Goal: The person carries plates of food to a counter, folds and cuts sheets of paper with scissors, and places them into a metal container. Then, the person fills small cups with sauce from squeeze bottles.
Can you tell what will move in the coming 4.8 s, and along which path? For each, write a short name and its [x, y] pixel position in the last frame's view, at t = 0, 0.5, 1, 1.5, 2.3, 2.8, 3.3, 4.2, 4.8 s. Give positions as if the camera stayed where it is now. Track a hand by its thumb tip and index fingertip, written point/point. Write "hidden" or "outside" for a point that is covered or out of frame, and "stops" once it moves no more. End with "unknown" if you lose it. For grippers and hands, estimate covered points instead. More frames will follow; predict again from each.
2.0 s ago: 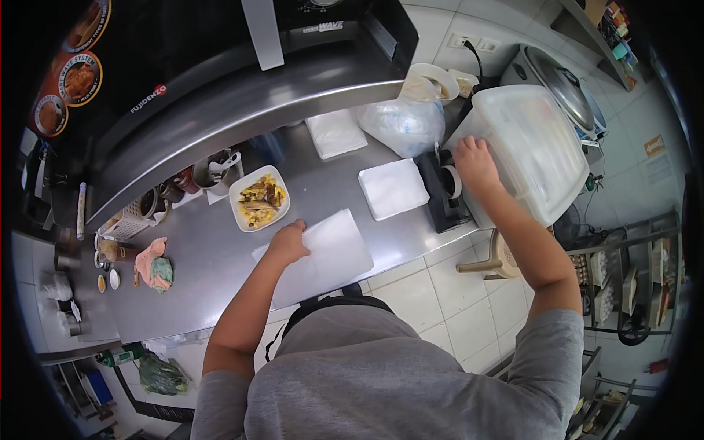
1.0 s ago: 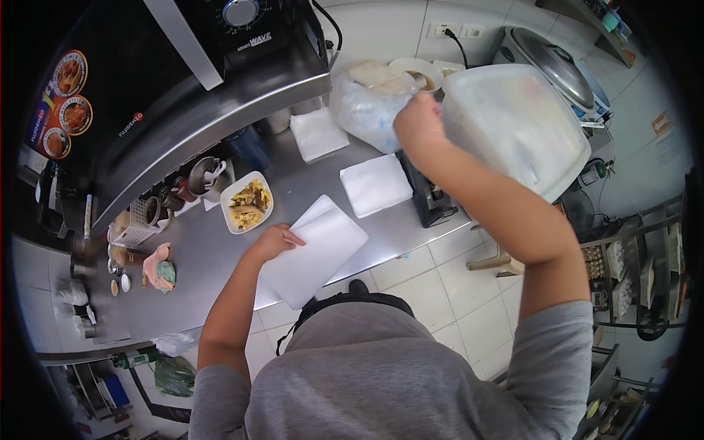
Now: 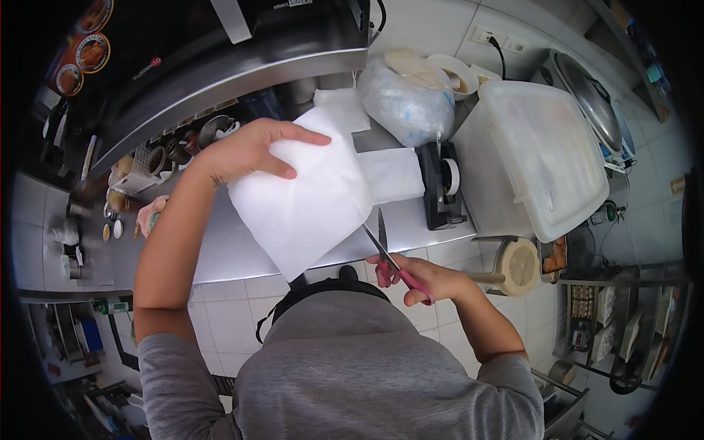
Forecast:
large white paper sheets: [306, 196] [310, 200] [308, 197] [299, 193] [294, 197] [303, 212] [312, 226] [334, 252] [352, 256]
pink-handled scissors: [393, 264] [388, 256] [388, 251] [384, 252] [374, 252] [371, 257] [370, 256] [373, 265] [370, 254]
left hand: [288, 181]/[326, 146] [293, 191]/[336, 154] [290, 188]/[331, 148] [283, 185]/[324, 145] [280, 197]/[323, 156] [289, 208]/[334, 168] [303, 206]/[339, 176] [333, 244]/[362, 196] [341, 257]/[365, 208]
right hand: [410, 312]/[371, 261] [406, 307]/[372, 262] [401, 304]/[376, 262] [401, 305]/[375, 268] [373, 301]/[372, 270] [367, 304]/[364, 271] [364, 298]/[365, 266] [370, 298]/[362, 278] [367, 291]/[360, 264]

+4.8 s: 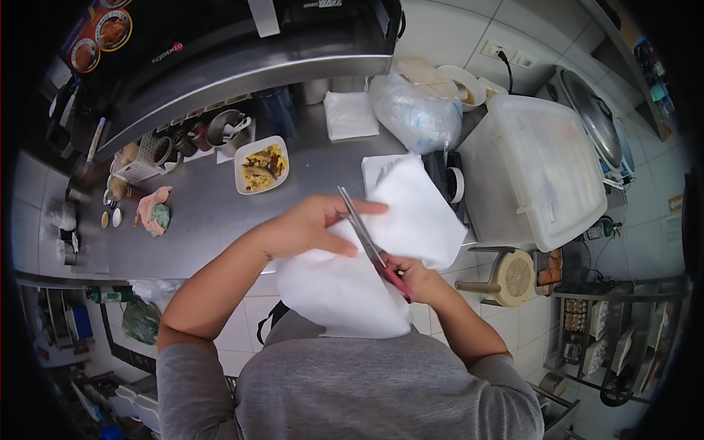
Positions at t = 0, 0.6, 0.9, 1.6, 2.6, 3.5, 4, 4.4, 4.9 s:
large white paper sheets: [365, 255] [328, 237] [309, 240] [326, 240] [274, 218] [319, 300] [326, 206] [350, 119] [338, 142]
pink-handled scissors: [377, 255] [434, 168] [453, 136] stops
left hand: [355, 255]/[379, 209] [314, 224]/[319, 166] [309, 230]/[310, 171] [295, 221]/[291, 201] [263, 200]/[258, 160] [230, 247]/[235, 240] [219, 243]/[225, 237] [234, 232]/[238, 227] [249, 227]/[253, 223]
right hand: [374, 292]/[367, 265] [462, 156]/[464, 155] [379, 173]/[373, 131] [318, 225]/[311, 220] [310, 217]/[305, 194] [335, 297]/[324, 289] [348, 213]/[353, 201] [355, 117]/[356, 118] [348, 144]/[350, 147]

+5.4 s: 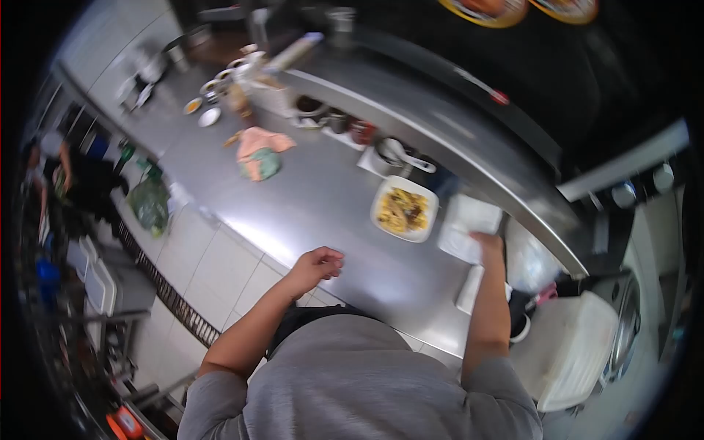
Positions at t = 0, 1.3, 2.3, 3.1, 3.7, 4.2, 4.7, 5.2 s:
large white paper sheets: [470, 225] [115, 222] [47, 268] hidden hidden hidden hidden hidden
stack of cut white paper: [469, 231] [114, 222] [46, 268] hidden hidden hidden hidden hidden
left hand: [338, 266]/[341, 259] [103, 237]/[91, 251] [49, 277]/[48, 277] unknown
right hand: [472, 234]/[475, 235] [118, 219]/[118, 217] [38, 251]/[47, 264] unknown

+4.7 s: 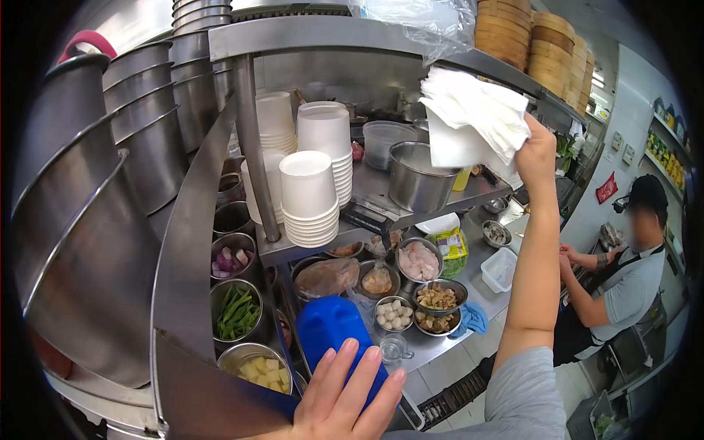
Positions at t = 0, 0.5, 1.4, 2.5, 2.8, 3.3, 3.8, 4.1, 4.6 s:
large white paper sheets: [473, 121] [422, 141] [389, 143] hidden hidden hidden hidden hidden hidden
stack of cut white paper: [473, 121] [422, 141] [389, 143] hidden hidden hidden hidden hidden hidden
left hand: [384, 400]/[397, 374] [386, 399]/[397, 373] [388, 396]/[397, 370] outside unknown
right hand: [504, 124]/[499, 111] [430, 138]/[423, 119] [433, 167]/[432, 148] outside unknown

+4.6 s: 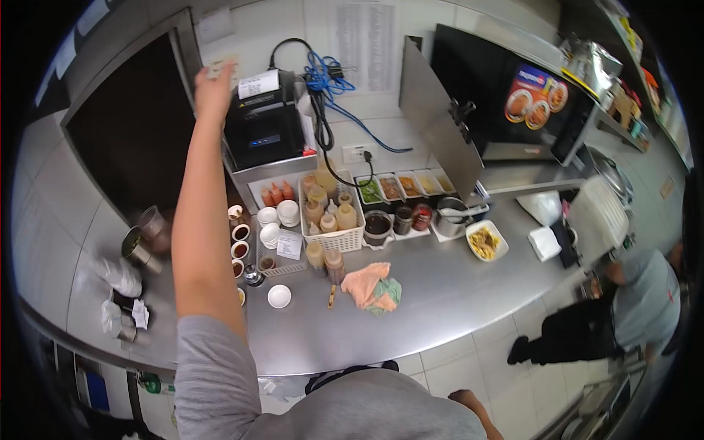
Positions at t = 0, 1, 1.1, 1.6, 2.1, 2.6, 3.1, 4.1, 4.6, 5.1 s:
printed order slip: [259, 84] [110, 225] [106, 232] [153, 213] [144, 220] [144, 220] hidden hidden hidden hidden
printed order slip: [289, 244] [289, 244] [289, 244] [289, 244] [296, 239] [163, 204] [151, 218] [151, 225] stops
left hand: [234, 64]/[217, 66] [137, 238]/[128, 228] [121, 223]/[107, 219] [160, 221]/[157, 216] [171, 228]/[171, 219] [141, 206]/[142, 199] [161, 222]/[163, 213] [252, 352]/[255, 347] [279, 354]/[279, 355] [238, 322]/[221, 301]
right hand: [445, 399]/[447, 399] [256, 365]/[264, 354] [257, 361]/[266, 352] [247, 347]/[257, 341] [295, 244]/[306, 241] [203, 260]/[203, 243] [218, 275]/[218, 266] [282, 340]/[277, 330] [334, 351]/[330, 336] [342, 348]/[342, 335]

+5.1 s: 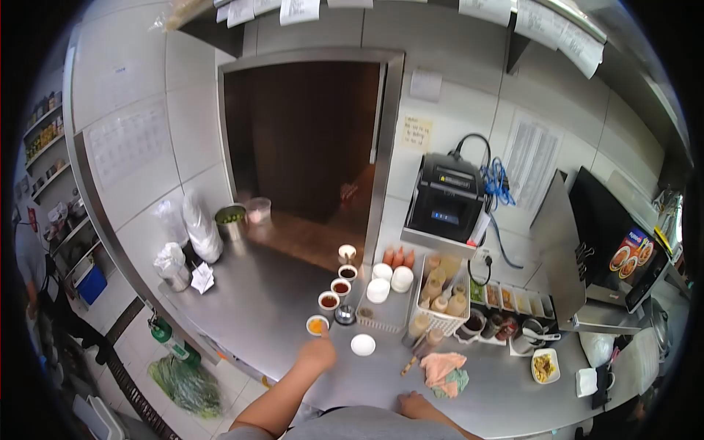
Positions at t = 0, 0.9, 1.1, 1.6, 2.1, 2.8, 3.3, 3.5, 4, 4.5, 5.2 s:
small white sauce cup: [378, 288] [378, 288] [378, 288] [381, 286] [387, 280] [380, 323] [389, 343] [381, 338] [308, 341] [312, 338] hidden
squeeze bottle of brown sauce: [456, 305] [456, 305] [456, 305] [450, 300] [453, 281] [446, 314] [449, 310] [442, 312] [424, 270] [457, 301] [457, 301]
squeeze bottle of pale yellow sauce: [451, 262] [451, 262] [451, 262] [451, 262] [451, 262] [451, 262] [451, 262] [451, 262] hidden hidden [517, 244]
left hand: [326, 349]/[318, 323] [355, 325]/[345, 328] [378, 314]/[374, 305] [386, 296]/[376, 278] [392, 293]/[377, 271] [384, 342]/[372, 309] [392, 362]/[383, 329] [383, 357]/[375, 325] [311, 355]/[305, 330] [321, 331]/[299, 308] [383, 297]/[380, 285]
right hand: [398, 411]/[401, 401] [454, 354]/[450, 337] [479, 306]/[480, 297] [433, 296]/[445, 285] [443, 285]/[459, 262] [427, 329]/[417, 306] [423, 337]/[414, 325] [420, 333]/[406, 317] [414, 276]/[428, 256] [463, 275]/[470, 265] [508, 243]/[528, 228]

